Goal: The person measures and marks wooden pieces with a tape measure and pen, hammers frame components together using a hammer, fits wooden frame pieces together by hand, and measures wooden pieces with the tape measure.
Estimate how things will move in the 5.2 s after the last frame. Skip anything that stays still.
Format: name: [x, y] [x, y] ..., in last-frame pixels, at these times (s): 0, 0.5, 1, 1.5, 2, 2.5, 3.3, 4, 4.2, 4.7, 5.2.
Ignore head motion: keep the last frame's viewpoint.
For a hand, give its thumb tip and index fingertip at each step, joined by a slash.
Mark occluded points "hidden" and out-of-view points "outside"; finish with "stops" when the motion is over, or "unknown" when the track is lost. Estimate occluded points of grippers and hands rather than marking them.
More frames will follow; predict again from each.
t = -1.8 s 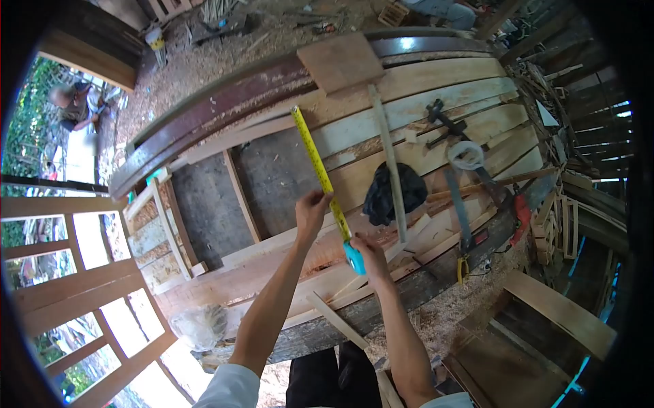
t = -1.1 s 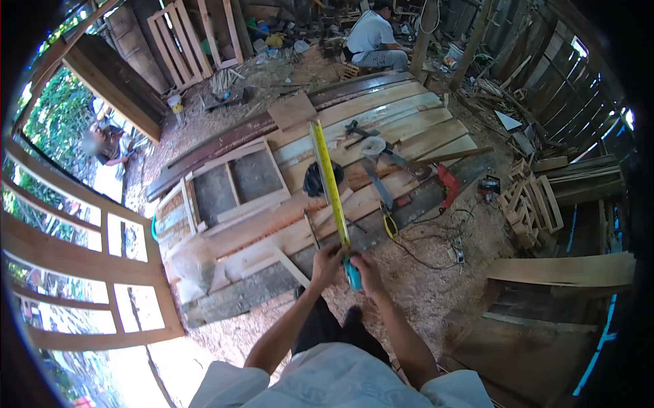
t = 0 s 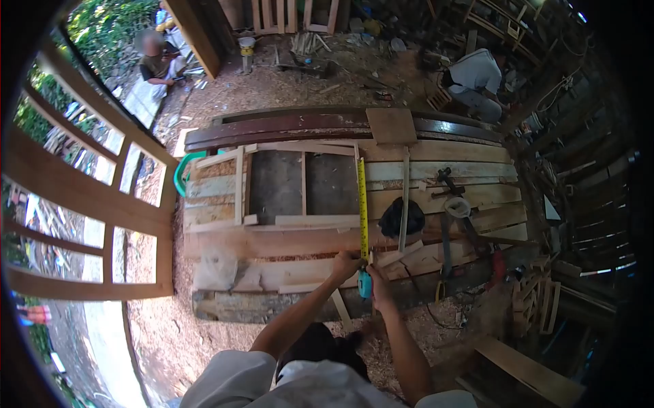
turquoise and pink tape measure: [365, 284] [363, 232] [364, 228] [364, 228] [363, 228] [312, 281] [234, 221] [238, 230] [241, 232] [244, 238] [308, 299]
H-shaped wooden frame piece: [240, 186] [240, 186] [240, 186] [240, 186] [240, 186] [240, 186] [240, 186] [237, 189] [240, 184] [240, 184] [308, 236]
left hand: [363, 260]/[361, 260] [358, 206]/[355, 206] [360, 203]/[358, 203] [360, 204]/[358, 205] [360, 204]/[359, 205] [302, 250]/[302, 248] [235, 214]/[233, 207] [230, 222]/[230, 209] [234, 215]/[235, 205] [237, 208]/[239, 202] [306, 269]/[304, 262]
right hand: [369, 267]/[366, 269] [367, 217]/[367, 225] [373, 216]/[369, 223] [369, 216]/[369, 224] [368, 218]/[367, 221] [310, 268]/[308, 264] [231, 206]/[233, 212] [236, 217]/[243, 222] [241, 219]/[245, 220] [246, 223]/[249, 221] [313, 288]/[314, 282]

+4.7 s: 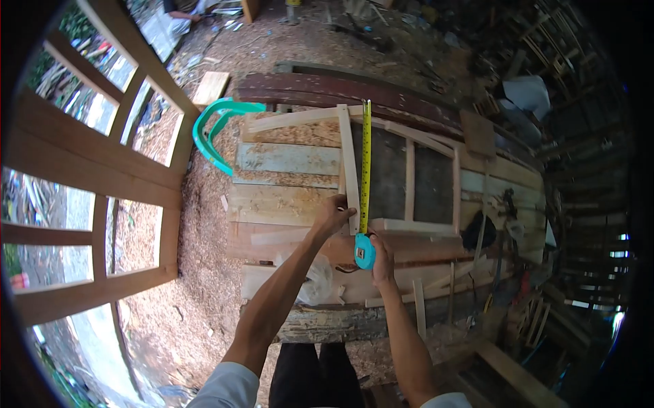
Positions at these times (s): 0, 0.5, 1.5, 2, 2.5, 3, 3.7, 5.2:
turquoise and pink tape measure: [364, 252] [422, 322] [413, 330] [403, 324] [399, 325] [399, 325] [398, 326] [407, 325]
H-shaped wooden frame piece: [349, 168] [422, 249] [408, 264] stops
left hand: [353, 207]/[351, 197] [417, 286]/[414, 278] [404, 295]/[399, 285] [403, 296]/[399, 287] [406, 295]/[401, 287] [405, 294]/[400, 287] [404, 293]/[400, 287] [407, 290]/[400, 289]
right hand: [373, 234]/[367, 227] [434, 311]/[426, 302] [423, 322]/[414, 315] [410, 318]/[406, 315] [408, 319]/[405, 310] [407, 319]/[403, 311] [407, 320]/[403, 311] [416, 317]/[410, 309]

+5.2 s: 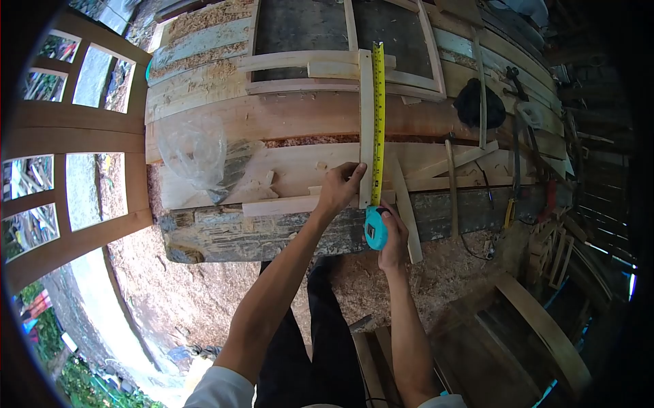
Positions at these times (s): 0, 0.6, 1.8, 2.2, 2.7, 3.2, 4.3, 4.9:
turquoise and pink tape measure: [375, 228] [372, 232] [368, 231] [366, 231] [362, 230] [367, 234] [480, 317] [547, 248]
left hand: [364, 164]/[360, 170] [370, 168]/[360, 169] [368, 172]/[361, 168] [367, 173]/[360, 168] [366, 172]/[360, 170] [366, 169]/[354, 157] [494, 297]/[488, 289] [535, 223]/[531, 220]
right hand: [387, 212]/[379, 201] [384, 216]/[375, 206] [377, 218]/[372, 211] [375, 218]/[373, 210] [369, 216]/[369, 209] [373, 217]/[371, 212] [499, 308]/[489, 297] [554, 237]/[547, 236]

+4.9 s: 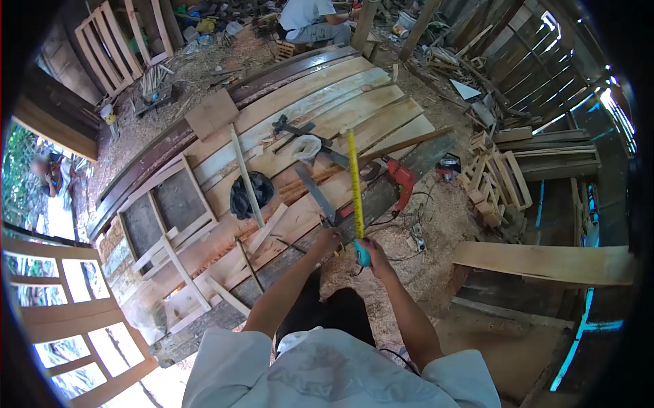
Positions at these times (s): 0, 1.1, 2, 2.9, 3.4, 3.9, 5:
turquoise and pink tape measure: [362, 253] [380, 183] [374, 159] [390, 154] [353, 187] [333, 210] [321, 205]
long tapered wooden strip: [373, 156] [373, 156] [376, 146] [352, 128] [331, 191] [323, 215] [317, 215]
left hand: [342, 239]/[342, 237] [322, 174]/[320, 164] [313, 177]/[306, 169] [322, 135]/[319, 125] [297, 227]/[290, 217] [296, 253]/[288, 244] [299, 236]/[291, 226]
right hand: [359, 240]/[358, 242] [376, 175]/[377, 177] [368, 155]/[372, 152] [385, 145]/[384, 145] [345, 185]/[337, 177] [339, 219]/[328, 209] [331, 204]/[319, 197]

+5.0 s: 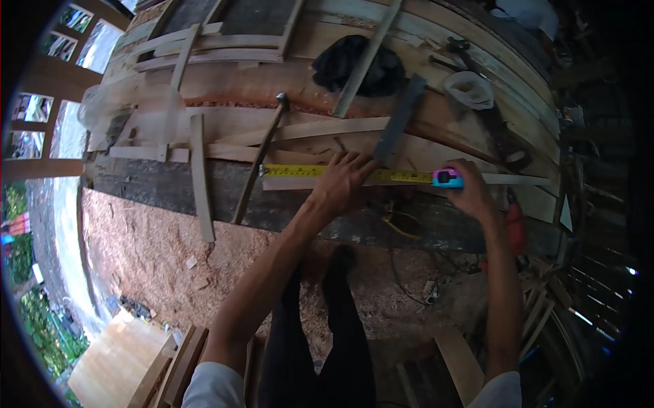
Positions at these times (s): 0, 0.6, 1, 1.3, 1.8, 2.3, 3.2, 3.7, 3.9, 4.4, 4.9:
long tapered wooden strip: [407, 181] [405, 182] [418, 182] [421, 182] [424, 183] [410, 180] [427, 181] [429, 179] [419, 176] stops
dark marking pen: [340, 146] [340, 146] [343, 144] [350, 150] [483, 124] hidden hidden hidden hidden hidden hidden
left hand: [377, 186]/[382, 160] [371, 188]/[377, 168] [367, 189]/[369, 175] [370, 189]/[373, 174] [374, 186]/[382, 171] [335, 188]/[340, 168] [271, 194]/[282, 178] [292, 195]/[299, 166] [389, 183]/[393, 159] [412, 185]/[417, 169] [412, 186]/[416, 171]
right hand: [451, 190]/[450, 166] [433, 163]/[442, 142] [343, 151]/[353, 148] [345, 140]/[351, 141] [462, 111]/[446, 108] [446, 174]/[460, 158] [455, 185]/[466, 158] [458, 184]/[465, 158] [458, 185]/[464, 159] [455, 185]/[463, 159] [453, 189]/[463, 161]

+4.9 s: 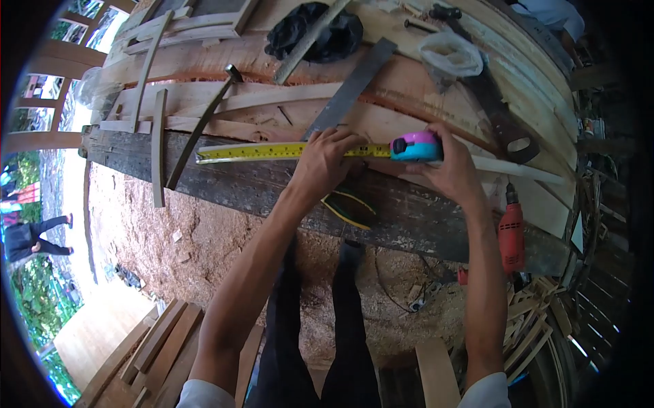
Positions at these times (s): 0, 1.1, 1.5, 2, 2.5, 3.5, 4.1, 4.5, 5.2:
turquoise and pink tape measure: [416, 148] [107, 226] [102, 148] [113, 144] [114, 144] [120, 146] [121, 149] [119, 149] [117, 161]
long tapered wooden strip: [386, 157] [409, 164] stops
dark marking pen: hidden hidden hidden hidden hidden hidden [132, 81] [136, 87] [124, 164]
left hand: [356, 161]/[362, 141] [84, 186]/[109, 184] [92, 139]/[112, 130] [106, 136]/[124, 131] [104, 136]/[123, 130] [110, 139]/[127, 134] [115, 141]/[131, 138] [113, 138]/[131, 137] [110, 151]/[130, 139]
right hand: [409, 166]/[428, 132] [96, 264]/[98, 191] [92, 160]/[109, 136] [102, 154]/[123, 135] [109, 156]/[127, 135] [113, 156]/[133, 139] [129, 79]/[136, 65] [134, 90]/[141, 70] [112, 151]/[133, 148]

